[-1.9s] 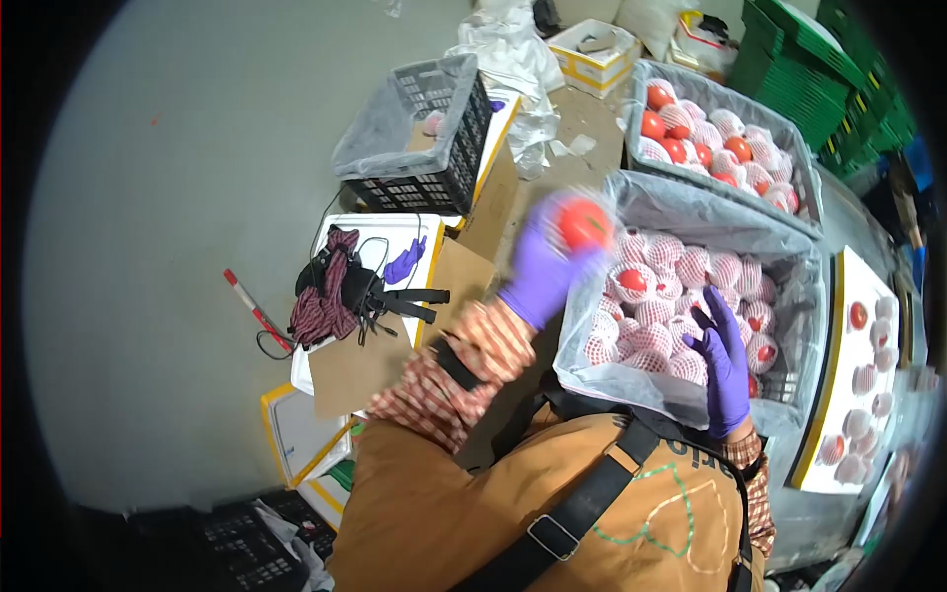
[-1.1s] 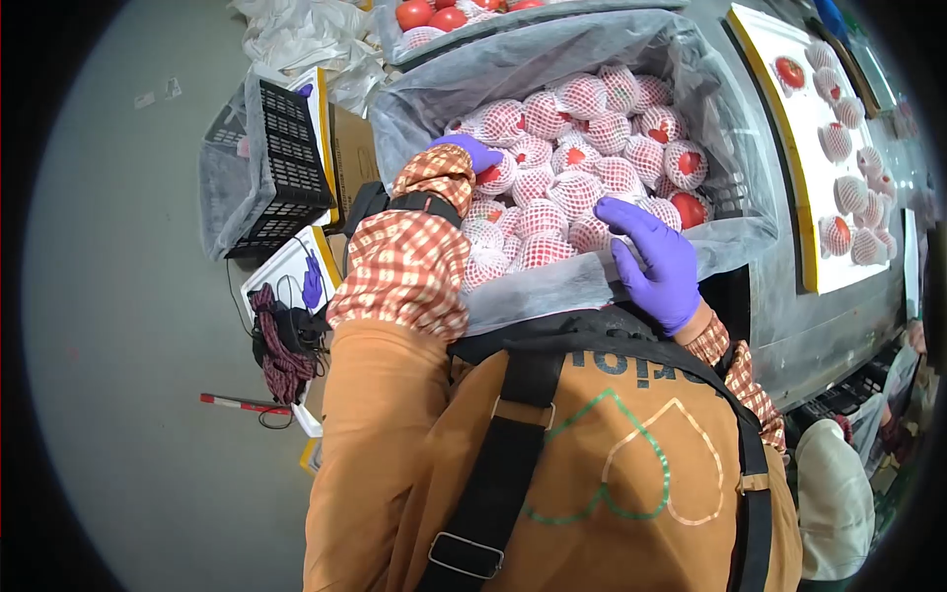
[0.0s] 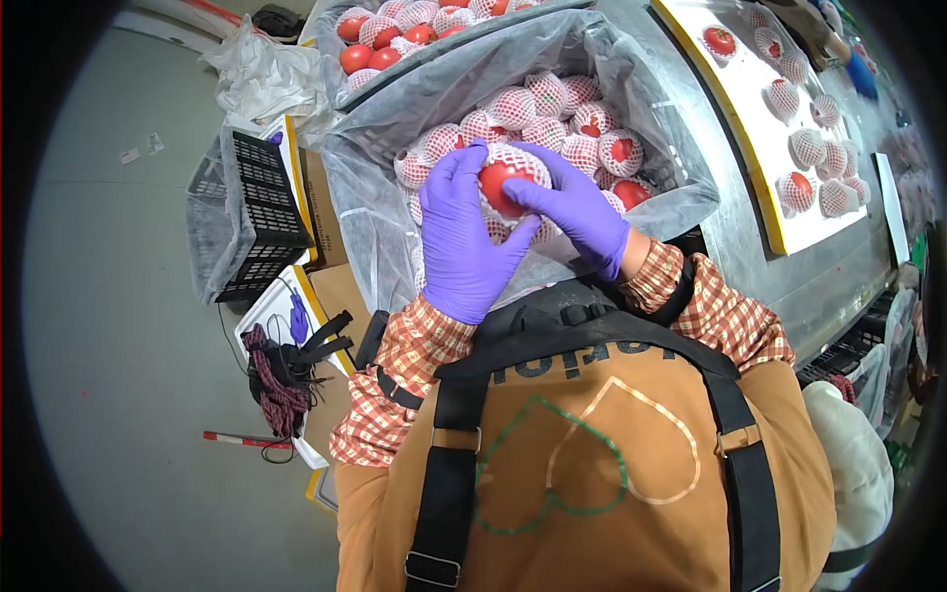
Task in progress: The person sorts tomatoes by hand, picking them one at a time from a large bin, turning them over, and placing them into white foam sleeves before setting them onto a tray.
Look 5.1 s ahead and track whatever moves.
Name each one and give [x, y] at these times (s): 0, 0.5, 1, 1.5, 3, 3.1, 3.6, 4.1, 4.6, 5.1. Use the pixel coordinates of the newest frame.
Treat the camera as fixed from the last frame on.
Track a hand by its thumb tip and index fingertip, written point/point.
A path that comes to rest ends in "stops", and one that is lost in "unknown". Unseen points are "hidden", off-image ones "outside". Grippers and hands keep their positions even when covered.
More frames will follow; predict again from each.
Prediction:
red tomato: [509, 182] [489, 194] [484, 195] [506, 195] [748, 113] [759, 108] [765, 95] stops
white foam net sleeve: [516, 173] [499, 158] [563, 182] [606, 117] [745, 112] [755, 107] [763, 98] stops
red tomato: hidden hidden hidden hidden [524, 191] [524, 191] [522, 192] [517, 174] [543, 159] [525, 161]
white foam net sleeve: hidden hidden hidden hidden [526, 191] [526, 191] [525, 192] [523, 174] [534, 158] [498, 155]
left hand: [530, 219]/[479, 152] [516, 206]/[459, 154] [417, 175]/[477, 165] [493, 197]/[490, 157] [534, 203]/[530, 165] [523, 208]/[511, 171] [536, 212]/[497, 177] [536, 201]/[512, 162] [543, 188]/[516, 138] [542, 207]/[476, 135]
right hand: [508, 188]/[507, 150] [537, 168]/[518, 133] [607, 154]/[563, 139] [611, 166]/[604, 123] [764, 111]/[748, 103] [775, 119]/[763, 115] [699, 138]/[684, 115] [608, 177]/[593, 155] [607, 152]/[592, 133] [573, 140]/[549, 135]

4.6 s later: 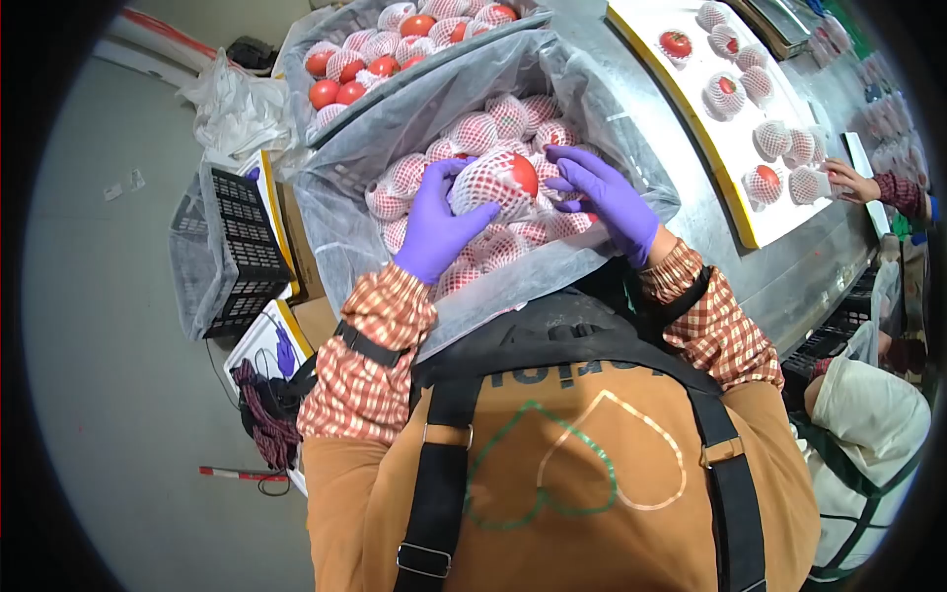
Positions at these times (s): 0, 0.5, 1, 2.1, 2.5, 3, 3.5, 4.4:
red tomato: [499, 184] [477, 189] [458, 217] [467, 199] [516, 190] [543, 199] [593, 180] [733, 126]
white foam net sleeve: [490, 184] [452, 185] [507, 190] [529, 149] [544, 155] [560, 161] [573, 219] [726, 127]
left hand: [502, 211]/[474, 165] [495, 232]/[431, 167] [425, 218]/[440, 172] [483, 221]/[467, 173] [460, 204]/[477, 193] [529, 205]/[522, 184] [550, 204]/[570, 193] [485, 151]/[477, 108]
right hand: [560, 171]/[547, 153] [526, 163]/[504, 159] [536, 189]/[510, 163] [531, 215]/[540, 145] [529, 219]/[534, 156] [550, 220]/[546, 167] [640, 177]/[580, 160] [746, 139]/[737, 135]

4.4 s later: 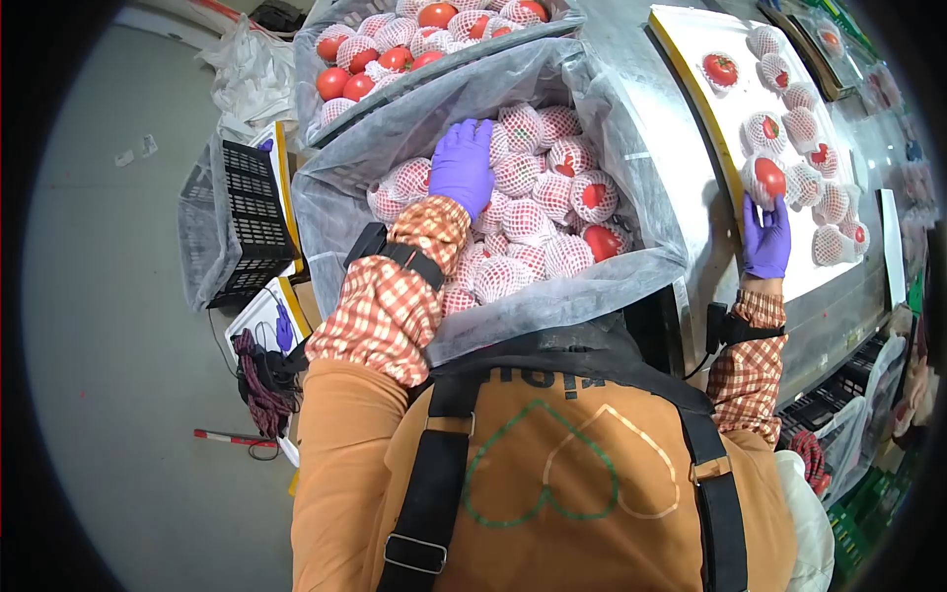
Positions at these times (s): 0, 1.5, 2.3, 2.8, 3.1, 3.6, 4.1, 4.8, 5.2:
red tomato: [479, 144] [459, 250] [456, 263] [480, 269] [522, 261] [570, 260] [637, 206] [779, 99] [779, 99]
white foam net sleeve: [488, 142] [457, 227] [548, 260] [603, 189] [568, 225] [531, 269] [629, 196] [776, 105] [776, 105]
left hand: [491, 168]/[487, 121] [483, 274]/[425, 205] [390, 228]/[481, 226] [477, 316]/[477, 231] [462, 288]/[496, 235] [520, 272]/[549, 257] [609, 262]/[613, 185] [544, 136]/[491, 132] [528, 139]/[523, 140]
right hand: [778, 196]/[769, 186] [480, 258]/[467, 211] [606, 253]/[560, 217] [584, 267]/[586, 223] [514, 316]/[524, 260] [619, 284]/[571, 250] [638, 241]/[654, 171] [753, 164]/[736, 142] [627, 233]/[642, 167]

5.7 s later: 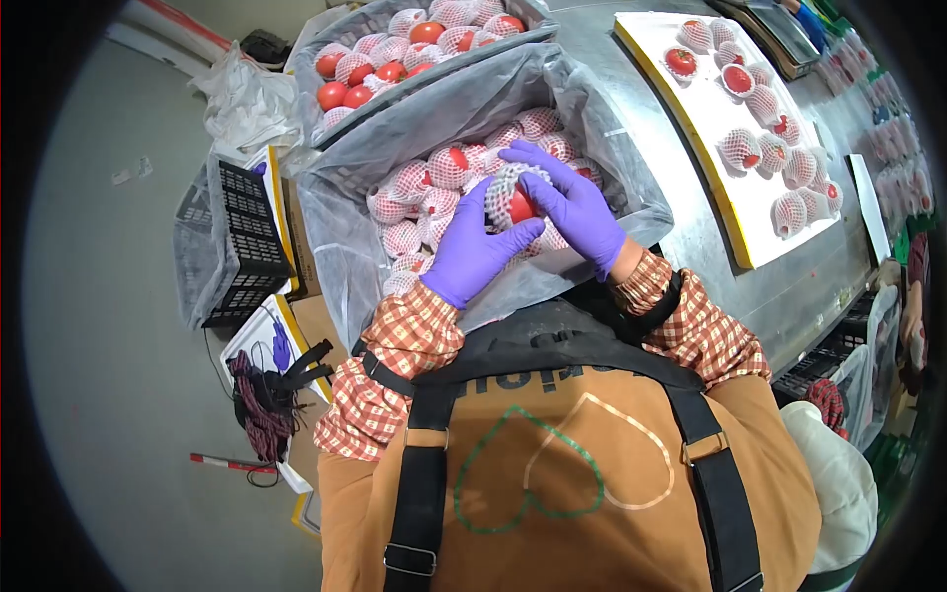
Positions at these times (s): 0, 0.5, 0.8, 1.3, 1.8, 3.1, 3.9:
red tomato: [516, 198] [452, 222] [453, 234] [454, 220] [506, 208] [678, 112] [708, 77]
white foam net sleeve: [507, 191] [516, 221] [529, 230] [552, 188] [525, 166] [678, 112] [708, 77]
left hand: [540, 225]/[517, 182] [397, 219]/[449, 180] [390, 204]/[475, 198] [413, 211]/[466, 206] [462, 213]/[491, 212] [537, 179]/[541, 140] [469, 185]/[442, 151]
right hand: [524, 183]/[510, 154] [525, 206]/[525, 198] [577, 198]/[546, 193] [577, 198]/[561, 165] [511, 243]/[515, 168] [700, 127]/[680, 114] [597, 150]/[582, 135]

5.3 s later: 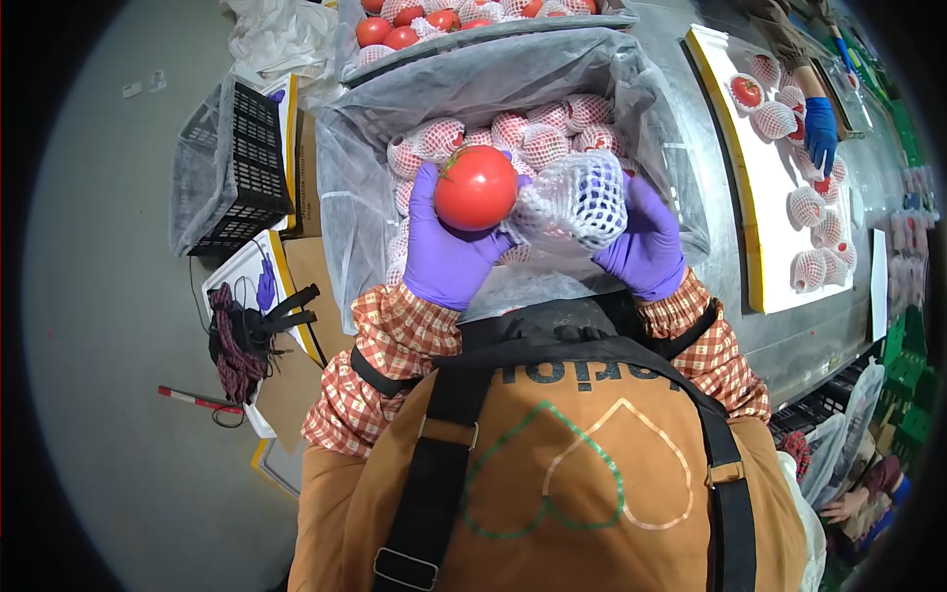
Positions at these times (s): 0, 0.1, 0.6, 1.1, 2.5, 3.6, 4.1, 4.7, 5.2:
red tomato: [475, 188] [474, 186] [490, 190] [506, 207] [637, 210] [788, 167] [788, 167] [788, 167] hidden
white foam net sleeve: [574, 200] [586, 207] [594, 133] [530, 152] [616, 193] [788, 167] [788, 167] [788, 167] hidden
red tomato: [441, 139] [441, 139] [441, 139] [441, 139] [441, 139] [436, 138] [500, 137] [512, 185] [526, 202]
white foam net sleeve: [440, 139] [440, 139] [440, 139] [440, 139] [440, 139] [440, 137] [497, 151] [524, 155] [559, 183]
left hand: [417, 166]/[480, 153] [420, 165]/[490, 159] [441, 155]/[520, 168] [452, 142]/[513, 160] [604, 222]/[601, 161] [437, 140]/[440, 119] [506, 177]/[471, 112] [552, 205]/[502, 144] [538, 223]/[508, 147]
right hand: [641, 197]/[601, 148] [636, 192]/[599, 154] [602, 192]/[607, 134] [509, 261]/[516, 158] [623, 237]/[651, 165] [766, 209]/[750, 182] [626, 174]/[591, 156] [566, 167]/[548, 137] [594, 178]/[576, 152]

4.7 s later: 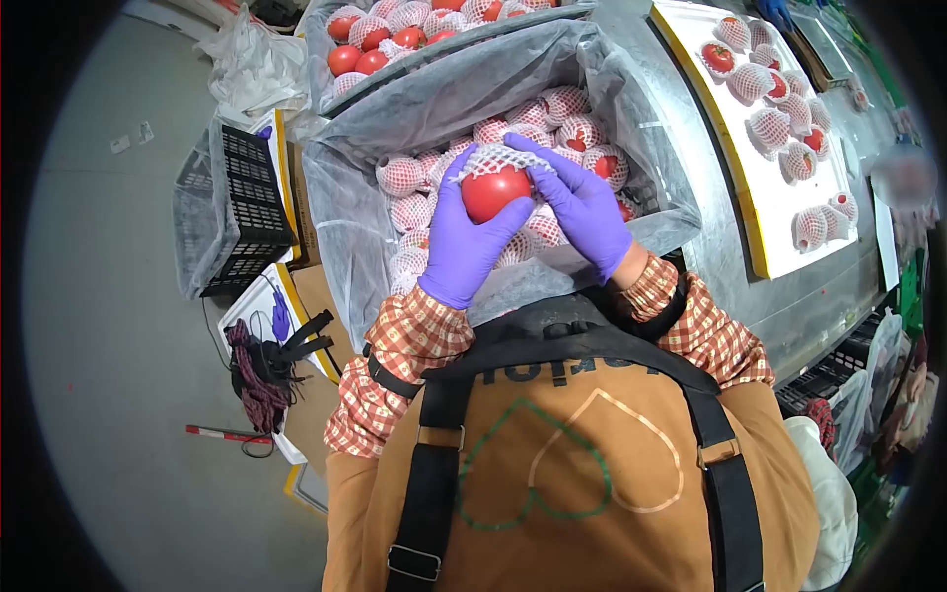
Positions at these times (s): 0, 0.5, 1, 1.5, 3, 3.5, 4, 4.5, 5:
red tomato: [496, 189] [483, 208] [294, 239] [204, 201] stops
white foam net sleeve: [497, 160] [509, 184] [281, 223] hidden hidden hidden hidden hidden hidden
red tomato: hidden hidden [435, 218] [435, 218] [494, 172] [479, 196] [433, 204] [492, 214] [542, 203]
white foam net sleeve: hidden hidden [435, 218] [435, 218] [490, 164] [475, 179] [526, 199] [600, 158] [573, 158]
left hand: [530, 205]/[476, 152] [518, 224]/[481, 155] [357, 225]/[290, 206] [183, 196]/[169, 195] [488, 159]/[498, 155] [507, 220]/[454, 167] [374, 198]/[441, 169] [467, 195]/[496, 185] [491, 204]/[522, 206]
right hand: [537, 165]/[517, 138] [565, 172]/[545, 148] [457, 268]/[429, 241] [487, 260]/[464, 245] [535, 207]/[547, 146] [508, 178]/[492, 155] [580, 174]/[546, 174] [628, 173]/[610, 137] [544, 247]/[562, 157]

